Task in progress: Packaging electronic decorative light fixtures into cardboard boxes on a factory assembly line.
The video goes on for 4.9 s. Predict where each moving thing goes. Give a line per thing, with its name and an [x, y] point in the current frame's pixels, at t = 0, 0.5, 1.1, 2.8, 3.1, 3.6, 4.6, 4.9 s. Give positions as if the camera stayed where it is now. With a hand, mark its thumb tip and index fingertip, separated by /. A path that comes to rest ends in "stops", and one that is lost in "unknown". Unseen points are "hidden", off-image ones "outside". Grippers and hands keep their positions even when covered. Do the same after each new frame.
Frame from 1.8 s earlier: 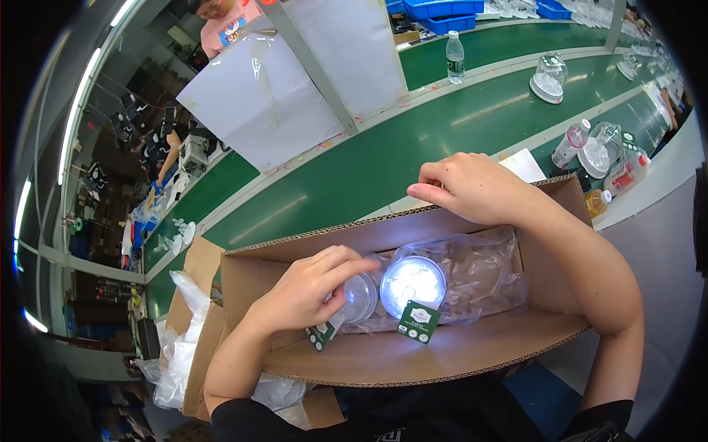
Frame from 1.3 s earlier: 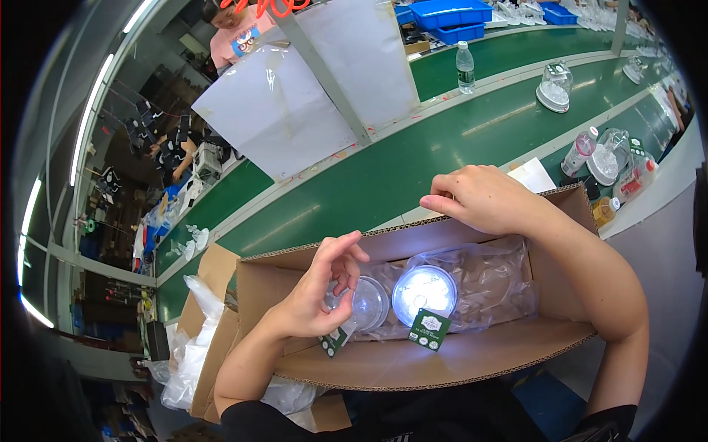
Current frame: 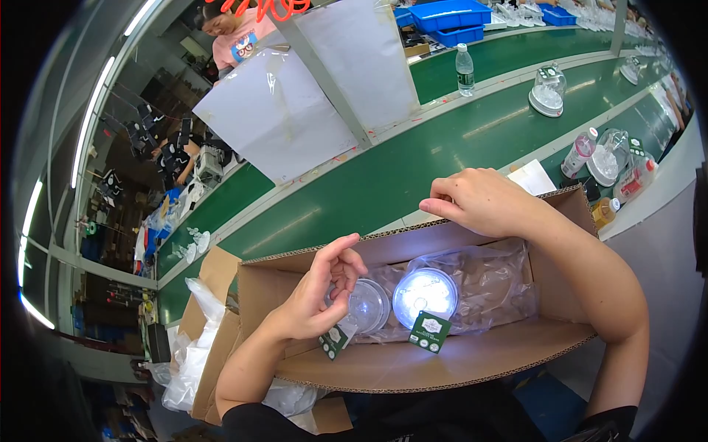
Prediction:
left hand: [343, 296]/[355, 234] [351, 300]/[352, 232] [346, 290]/[354, 232] [391, 314]/[389, 241] unknown
right hand: [424, 206]/[444, 206] [425, 206]/[445, 208] [426, 205]/[446, 207] [426, 264]/[425, 257] [422, 268]/[422, 260] [419, 269]/[419, 259] [423, 204]/[447, 198] [423, 206]/[448, 200]

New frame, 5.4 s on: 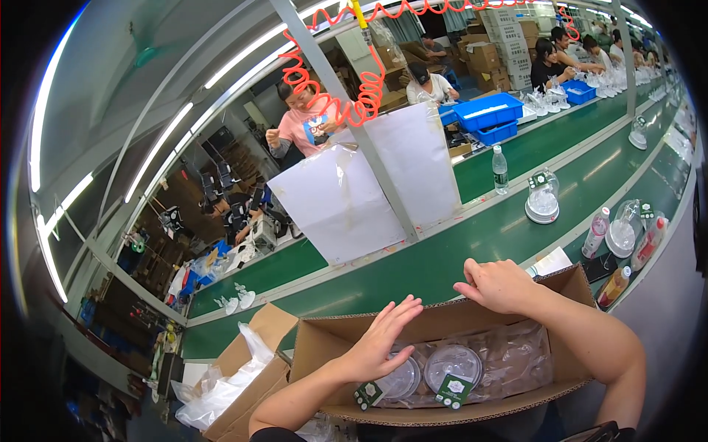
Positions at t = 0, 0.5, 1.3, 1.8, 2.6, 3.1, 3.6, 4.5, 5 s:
open brown cardboard box: [445, 355] [445, 355] [445, 355] [445, 355] [445, 355] [445, 355] [456, 346] [477, 365] [484, 364]
left hand: [411, 349]/[422, 306] [413, 354]/[428, 314] [406, 356]/[422, 319] [409, 360]/[428, 324] [409, 363]/[428, 333] [396, 356]/[420, 327] [414, 329]/[433, 287] [492, 202]/[507, 180] [487, 206]/[500, 181]
right hand: [457, 287]/[476, 279] [463, 285]/[476, 279] [456, 288]/[470, 283] [459, 287]/[471, 283] [459, 285]/[471, 287] [469, 273]/[480, 262] [498, 416]/[519, 392] [496, 411]/[496, 402] [505, 400]/[507, 386]

